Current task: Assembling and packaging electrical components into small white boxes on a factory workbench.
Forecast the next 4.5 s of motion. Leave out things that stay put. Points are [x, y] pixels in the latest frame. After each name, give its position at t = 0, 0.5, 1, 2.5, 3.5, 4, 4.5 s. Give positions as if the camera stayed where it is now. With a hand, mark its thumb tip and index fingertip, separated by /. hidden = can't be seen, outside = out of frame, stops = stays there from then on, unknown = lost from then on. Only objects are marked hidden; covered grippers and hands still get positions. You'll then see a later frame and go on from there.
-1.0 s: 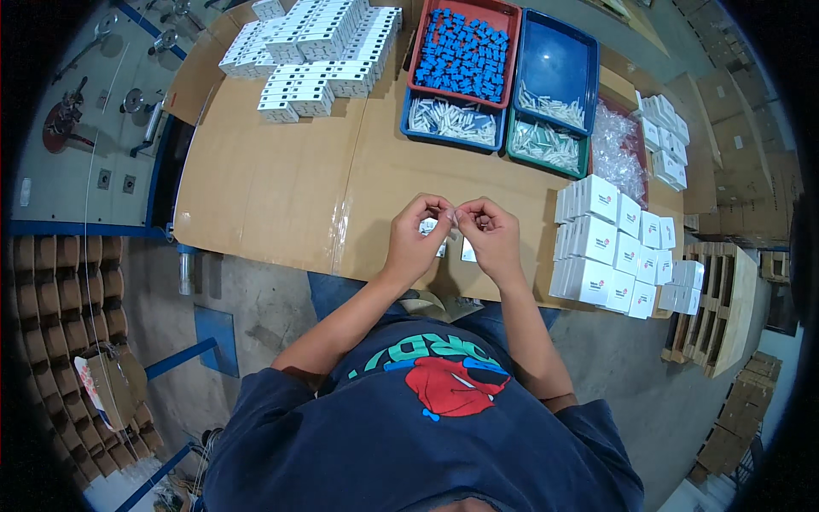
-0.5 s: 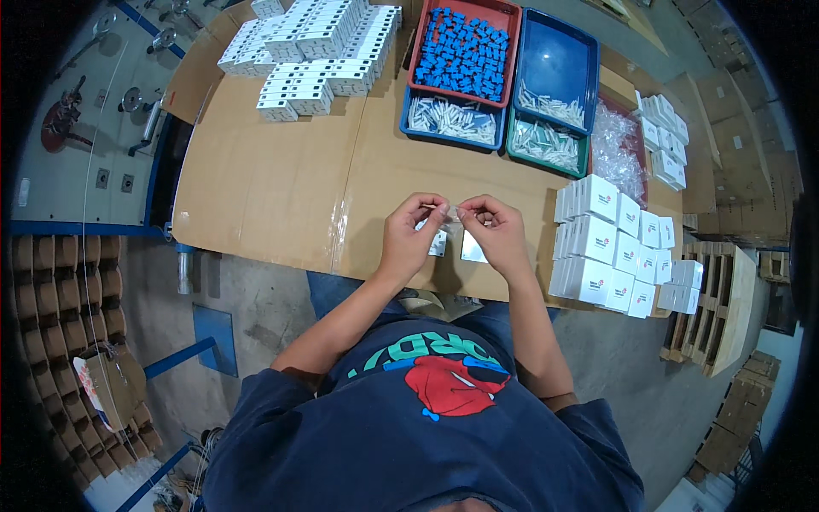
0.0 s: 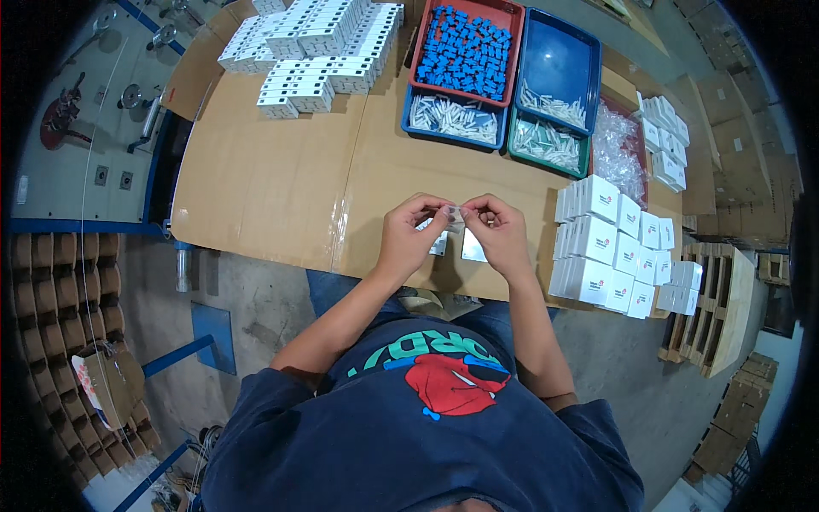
small clear plastic film: [454, 215] [455, 220] [458, 220] [448, 210] [428, 234] [424, 234] [420, 238]
left hand: [446, 210]/[450, 206] [447, 213]/[447, 210] [450, 217]/[451, 212] [445, 210]/[447, 197] [420, 237]/[419, 228] [416, 232]/[418, 224] [412, 236]/[413, 229]
right hand: [462, 213]/[462, 212] [460, 216]/[460, 215] [461, 219]/[461, 218] [463, 215]/[461, 212] [442, 240]/[438, 233] [436, 246]/[433, 237] [429, 253]/[426, 243]

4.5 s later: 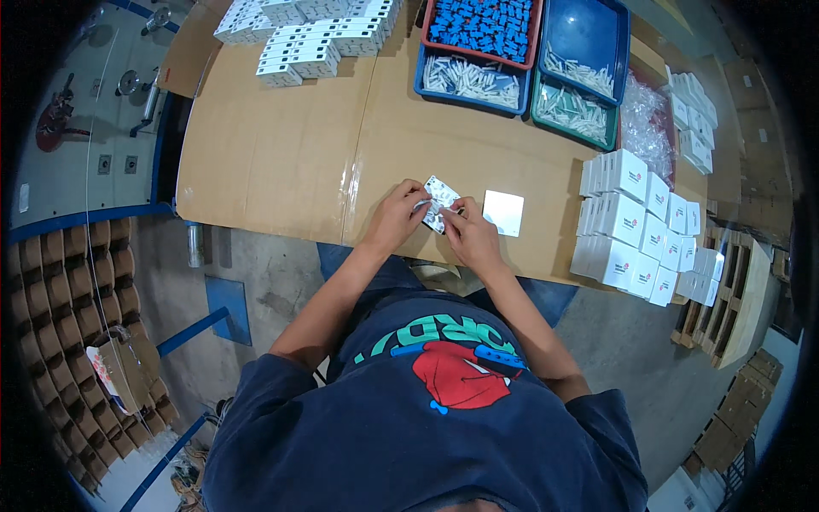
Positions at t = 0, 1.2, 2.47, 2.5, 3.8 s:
small white box with black printed diagrams: [438, 204] [439, 209] [452, 198] [454, 196] [459, 197]
left hand: [427, 205]/[427, 197] [433, 235]/[431, 207] [445, 229]/[437, 200] [445, 229]/[436, 196] [453, 223]/[441, 173]
right hand: [445, 223]/[442, 212] [450, 229]/[450, 223] [466, 212]/[468, 207] [468, 210]/[470, 205] [473, 208]/[479, 196]

